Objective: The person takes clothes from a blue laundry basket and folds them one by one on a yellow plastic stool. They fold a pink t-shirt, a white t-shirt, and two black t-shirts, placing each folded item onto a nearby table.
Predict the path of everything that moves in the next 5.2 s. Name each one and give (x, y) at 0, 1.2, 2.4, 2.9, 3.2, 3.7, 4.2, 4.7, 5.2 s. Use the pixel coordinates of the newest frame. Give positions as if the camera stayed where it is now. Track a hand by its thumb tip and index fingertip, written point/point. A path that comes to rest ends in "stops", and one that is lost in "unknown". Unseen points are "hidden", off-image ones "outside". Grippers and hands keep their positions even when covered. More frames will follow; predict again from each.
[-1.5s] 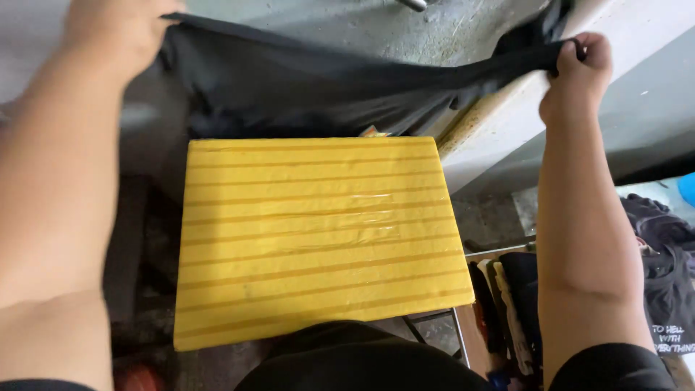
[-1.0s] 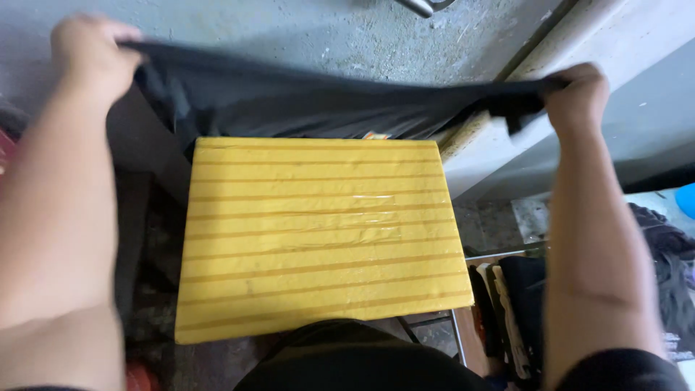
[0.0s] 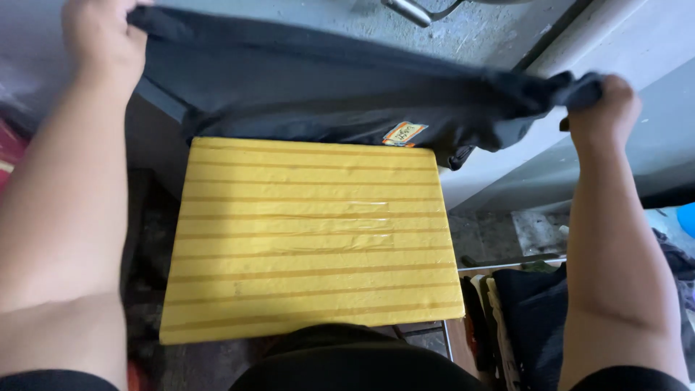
black graphic t-shirt: (337, 96) (307, 223) (305, 222) (313, 233) (298, 236) (308, 244) (299, 242) (309, 232) (298, 239)
left hand: (123, 32)/(137, 10) (123, 286)/(126, 272) (136, 259)/(112, 269) (254, 200)/(243, 185) (400, 185)/(412, 163) (388, 171)/(396, 163) (376, 173)/(375, 162) (388, 262)/(411, 252) (294, 227)/(296, 215)
right hand: (568, 105)/(578, 99) (546, 276)/(534, 273) (468, 251)/(482, 254) (476, 211)/(479, 205) (451, 194)/(453, 185) (460, 170)/(456, 162) (444, 163)/(444, 152) (467, 290)/(454, 284) (419, 137)/(423, 139)

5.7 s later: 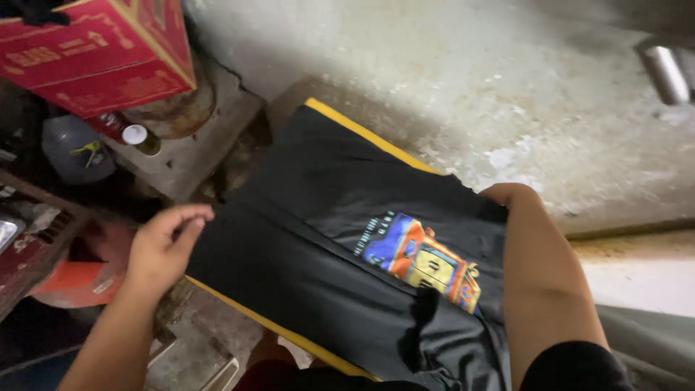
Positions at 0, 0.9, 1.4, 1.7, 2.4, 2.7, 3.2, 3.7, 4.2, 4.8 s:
black graphic t-shirt: (342, 250) (347, 241) (332, 293) (334, 293) (341, 295) (341, 292) (336, 284) (335, 297) (336, 280) (324, 279)
left hand: (206, 219)/(210, 209) (280, 117)/(299, 113) (189, 228)/(204, 222) (328, 290)/(337, 263) (410, 341)/(424, 313) (392, 335)/(411, 304) (422, 333)/(435, 292) (389, 278)/(386, 245) (263, 169)/(262, 171) (229, 134)/(229, 148)
right hand: (478, 188)/(476, 189) (593, 243)/(621, 245) outside outside outside/(498, 371) (464, 373)/(488, 337) (527, 317)/(521, 320) (489, 330)/(518, 320) (409, 318)/(439, 300) (410, 321)/(440, 304)

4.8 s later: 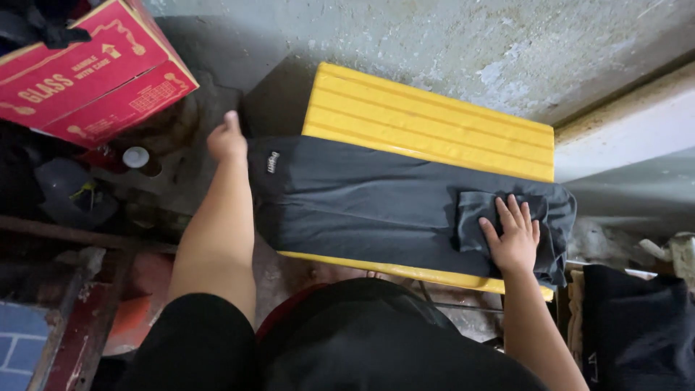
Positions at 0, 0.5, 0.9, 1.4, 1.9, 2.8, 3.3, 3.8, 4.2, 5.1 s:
black graphic t-shirt: (396, 212) (400, 213) (389, 212) (369, 204) (433, 211) (440, 211) (437, 206) (516, 211) (505, 221) (509, 220)
left hand: (238, 111)/(239, 128) (274, 175)/(290, 187) (255, 190)/(260, 163) (204, 158)/(216, 121) (429, 215)/(442, 178) (368, 185)/(358, 153) (349, 189)/(327, 167) (511, 252)/(523, 203) (473, 214)/(472, 182) (485, 218)/(462, 201)
right hand: (481, 221)/(500, 199) (479, 221)/(498, 200) (475, 222)/(494, 201) (446, 215)/(468, 196) (446, 212)/(468, 192) (427, 202)/(437, 180) (409, 204)/(417, 174) (547, 211)/(542, 193) (558, 229)/(585, 205) (502, 230)/(531, 214)

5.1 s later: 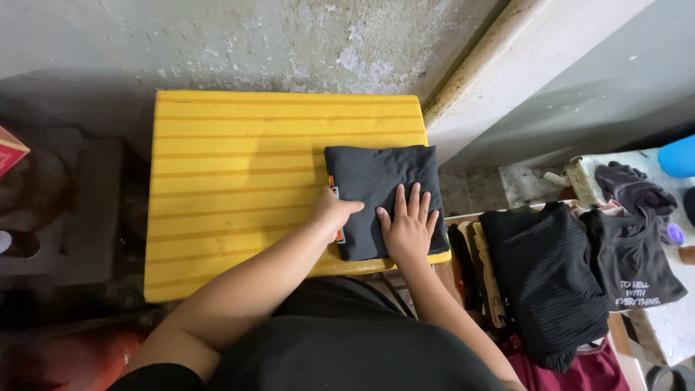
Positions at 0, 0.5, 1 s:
black graphic t-shirt: (386, 199) (334, 120) (281, 191)
left hand: (362, 204)/(342, 193) (324, 149)/(329, 127) (282, 249)/(286, 223)
right hand: (379, 210)/(402, 186) (394, 145)/(347, 142) (345, 184)/(344, 178)

